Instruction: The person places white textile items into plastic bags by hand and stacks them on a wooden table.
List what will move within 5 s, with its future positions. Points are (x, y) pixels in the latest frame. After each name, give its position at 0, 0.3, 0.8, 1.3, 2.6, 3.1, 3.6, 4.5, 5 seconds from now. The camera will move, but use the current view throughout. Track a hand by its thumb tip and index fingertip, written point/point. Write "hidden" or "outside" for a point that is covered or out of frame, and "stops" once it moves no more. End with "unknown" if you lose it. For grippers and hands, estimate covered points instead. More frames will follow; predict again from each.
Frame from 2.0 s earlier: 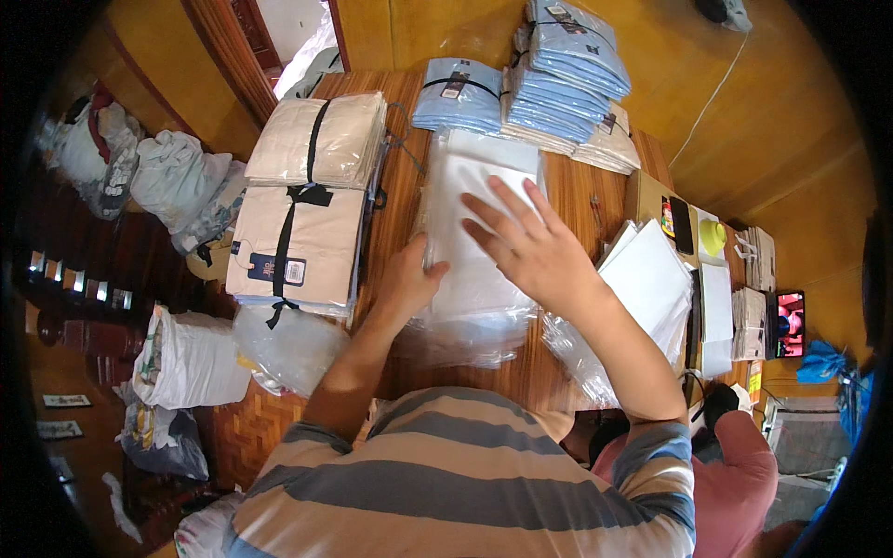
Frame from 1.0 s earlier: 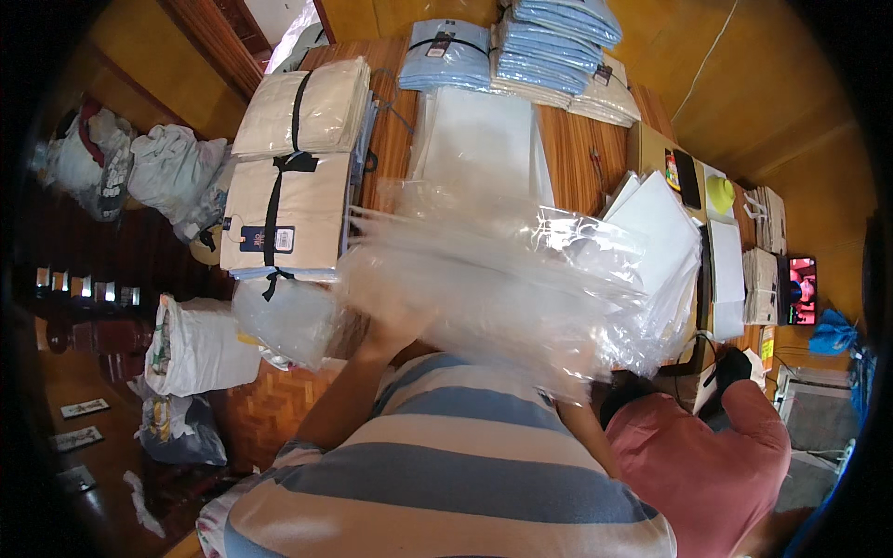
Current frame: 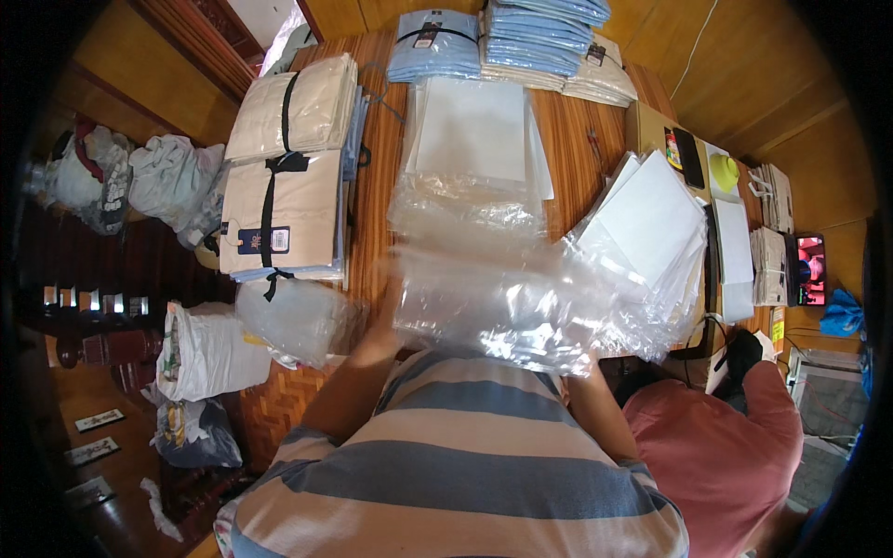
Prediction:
stack of clear plastic bags with white sheets: (495, 300) (545, 220) (494, 239) (501, 260) (475, 245) (474, 246) (474, 233) (476, 235) (489, 234)
clear plastic bag with white sheet: hidden hidden hidden hidden (591, 210) (644, 239) hidden hidden hidden
clear plastic bag with white sheet: hidden hidden hidden hidden hidden (500, 238) (603, 221) hidden hidden
bunch of clear plastic bags with white sheets: hidden hidden hidden hidden hidden hidden hidden (597, 210) (644, 240)
left hand: (448, 285)/(443, 245) (420, 266)/(431, 224) (430, 261)/(420, 234) (426, 273)/(425, 226) (417, 252)/(433, 253) (441, 255)/(453, 236) (440, 244)/(447, 235) stops
right hand: (562, 284)/(560, 274) (621, 235)/(596, 223) (623, 265)/(619, 259) (565, 279)/(576, 240) (635, 219)/(632, 222) (552, 239)/(560, 243) (659, 229)/(648, 231) (644, 230)/(651, 240) (697, 256)/(687, 265)

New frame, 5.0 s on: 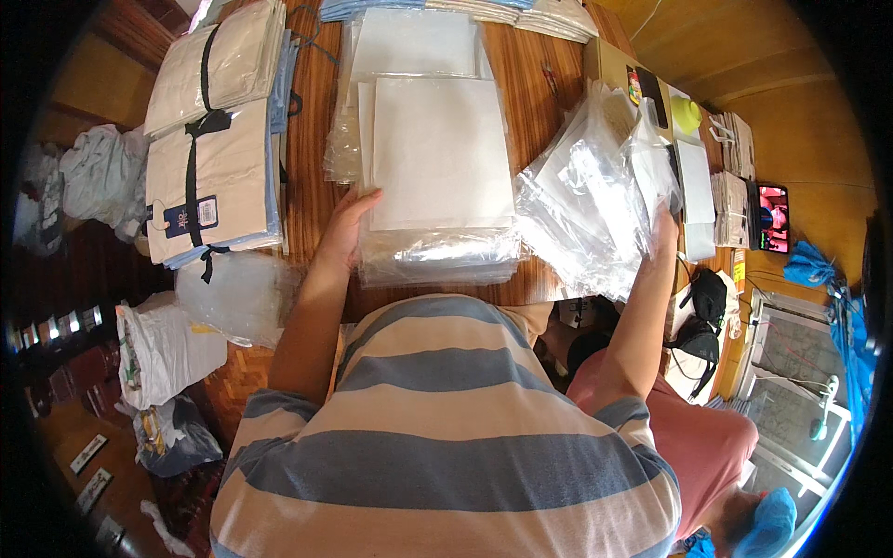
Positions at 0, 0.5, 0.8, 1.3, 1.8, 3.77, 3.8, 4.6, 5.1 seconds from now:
stack of clear plastic bags with white sheets: (437, 174) (429, 173) (404, 160) (382, 92) (405, 97) (395, 91) stops
bunch of clear plastic bags with white sheets: (600, 174) (588, 144) (459, 154) (448, 108) (595, 133) hidden hidden hidden hidden
clear plastic bag with white sheet: hidden hidden hidden hidden hidden (595, 110) (613, 127) (633, 162) (633, 162)
left hand: (376, 190)/(384, 184) (374, 194)/(380, 183) (359, 175)/(369, 163) (363, 103)/(362, 106) (359, 113)/(344, 107) (365, 129)/(359, 125) (362, 121)/(352, 116) (321, 91)/(312, 91) (337, 115)/(317, 97)
right hand: (659, 192)/(646, 200) (628, 171)/(609, 173) (526, 143)/(515, 156) (499, 105)/(497, 109) (641, 150)/(641, 152) (633, 140)/(632, 139) (646, 144)/(648, 145) (554, 138)/(572, 127) (473, 102)/(472, 104)

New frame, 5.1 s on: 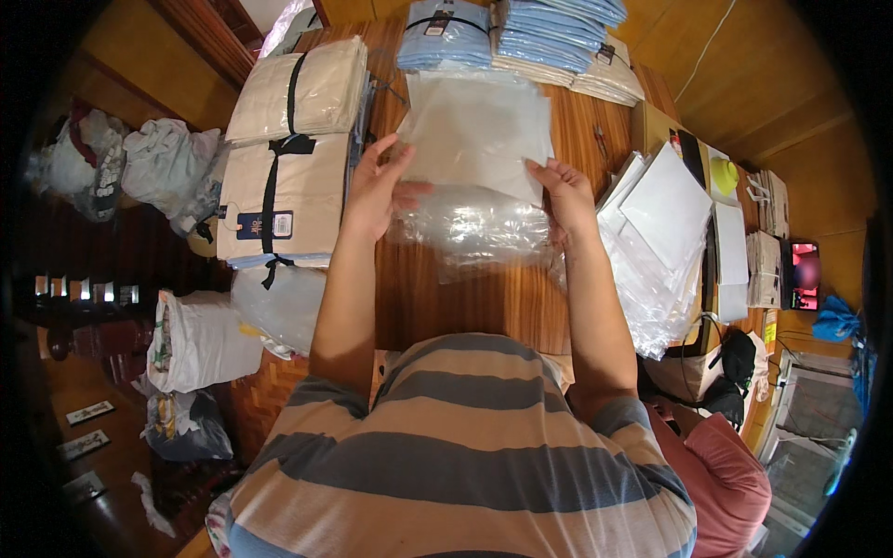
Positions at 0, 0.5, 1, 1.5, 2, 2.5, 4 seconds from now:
clear plastic bag with white sheet: (474, 160) (554, 138) (601, 130) (637, 139) (636, 144) (623, 138) (531, 195)
left hand: (413, 160)/(395, 140) (467, 190)/(460, 163) (482, 191)/(481, 179) (478, 179)/(479, 170) (523, 186)/(534, 196) (503, 170)/(510, 177) (476, 225)/(481, 241)
right hand: (532, 162)/(531, 163) (611, 166)/(614, 164) (653, 177)/(656, 172) (689, 190)/(688, 182) (688, 197)/(689, 197) (674, 194)/(671, 188) (529, 257)/(510, 263)

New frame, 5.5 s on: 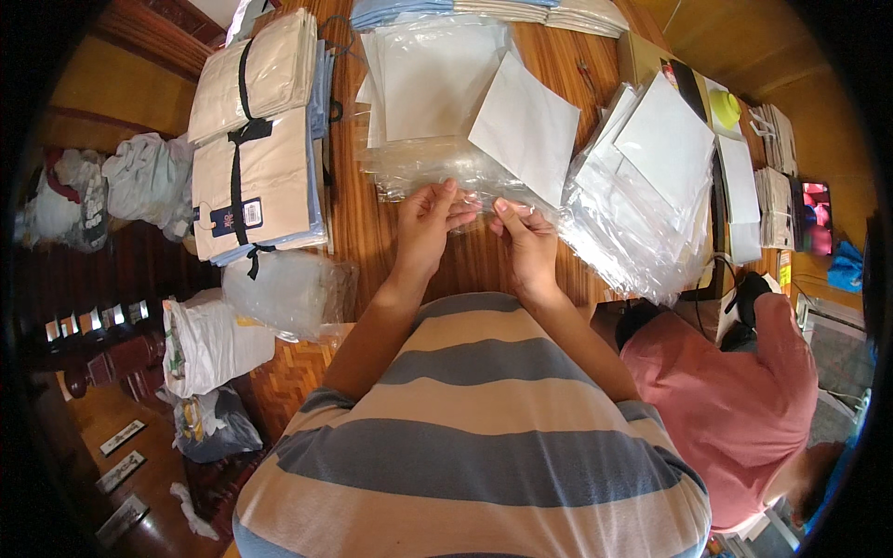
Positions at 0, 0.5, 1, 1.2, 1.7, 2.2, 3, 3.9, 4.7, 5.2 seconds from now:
clear plastic bag with white sheet: (516, 142) (477, 145) (493, 154) (504, 137) (512, 143) (525, 137) (614, 65) (629, 147) stops
left hand: (449, 180)/(461, 191) (360, 182)/(373, 193) (404, 206)/(386, 195) (424, 209)/(422, 205) (405, 182)/(408, 182) (396, 179)/(399, 177) (436, 192)/(438, 182) (323, 228)/(303, 154) (295, 227)/(289, 159) (215, 316)/(222, 304)
right hand: (503, 204)/(501, 205) (524, 233)/(497, 226) (522, 202)/(522, 213) (530, 190)/(531, 202) (550, 187)/(550, 200) (575, 189)/(575, 199) (644, 187)/(646, 193) (701, 169)/(691, 174) (719, 174)/(710, 175) (726, 187)/(717, 179)

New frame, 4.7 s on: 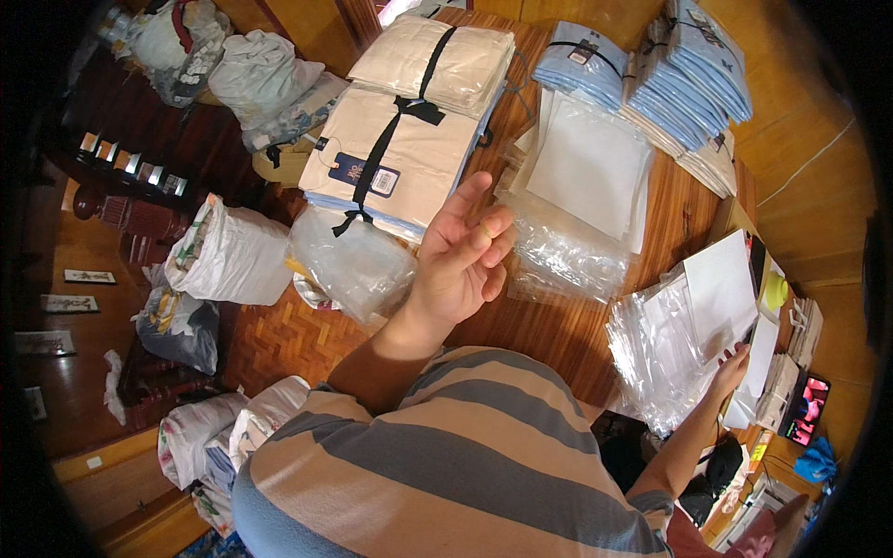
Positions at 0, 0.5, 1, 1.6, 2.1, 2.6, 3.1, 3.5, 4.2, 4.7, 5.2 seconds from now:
clear plastic bag with white sheet: hidden hidden hidden hidden hidden hidden hidden hidden (599, 187) (582, 179) (649, 214)
left hand: (476, 236)/(486, 173) (353, 264)/(365, 257) (502, 272)/(491, 234) (530, 298)/(512, 251) (541, 308)/(526, 269) (549, 293)/(553, 256) (550, 292)/(551, 262) (549, 293)/(548, 257) (559, 303)/(550, 267) (520, 208)/(510, 178) (516, 226)/(508, 200)
right hand: (749, 344)/(740, 342) (750, 356)/(746, 347) (614, 308)/(618, 297) (556, 308)/(555, 292) (562, 319)/(565, 307) (601, 294)/(587, 287) (585, 321)/(577, 318) (604, 397)/(608, 398) (580, 318)/(581, 303) (619, 211)/(634, 222) (697, 247)/(686, 251)

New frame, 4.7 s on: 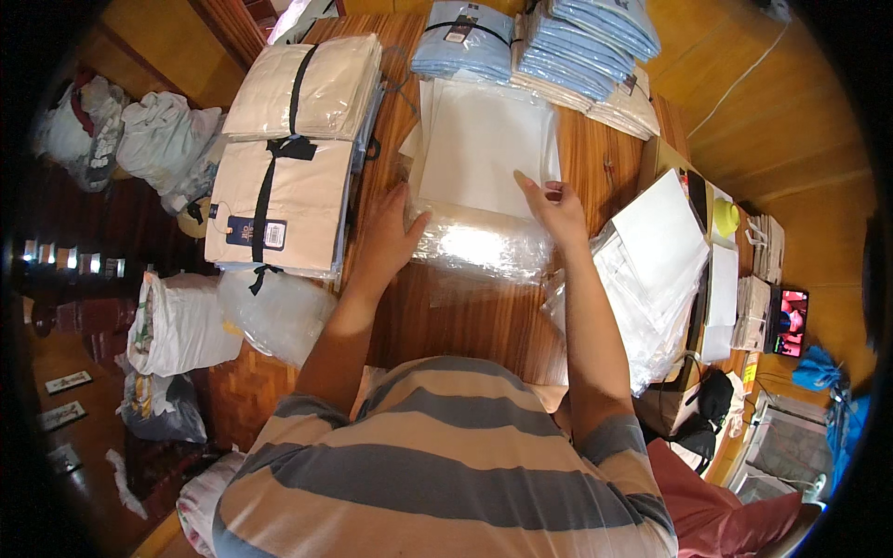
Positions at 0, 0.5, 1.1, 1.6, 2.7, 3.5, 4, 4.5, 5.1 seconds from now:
stack of clear plastic bags with white sheets: (481, 174) (481, 174) (481, 174) (490, 174) (472, 221) (452, 211) (466, 219) (479, 238) (460, 234)
clear plastic bag with white sheet: (486, 165) (564, 185) (646, 247) (653, 250) (653, 250) hidden hidden hidden hidden
clear plastic bag with white sheet: hidden hidden hidden hidden hidden (640, 227) (646, 237) (674, 250) hidden
clear plastic bag with white sheet: hidden hidden hidden hidden hidden hidden hidden (562, 250) (651, 240)
left hand: (423, 215)/(407, 187) (422, 236)/(408, 211) (427, 225)/(409, 193) (442, 167)/(416, 151) (411, 222)/(416, 201) (390, 204)/(393, 188) (403, 216)/(404, 195) (465, 245)/(464, 221) (399, 234)/(399, 216)
right hand: (530, 189)/(551, 195) (623, 207)/(612, 213) (665, 279)/(691, 283) (640, 283)/(651, 278) (556, 230)/(546, 236) (677, 244)/(666, 243) (683, 274)/(687, 279) (607, 242)/(605, 239) (693, 238)/(706, 242)

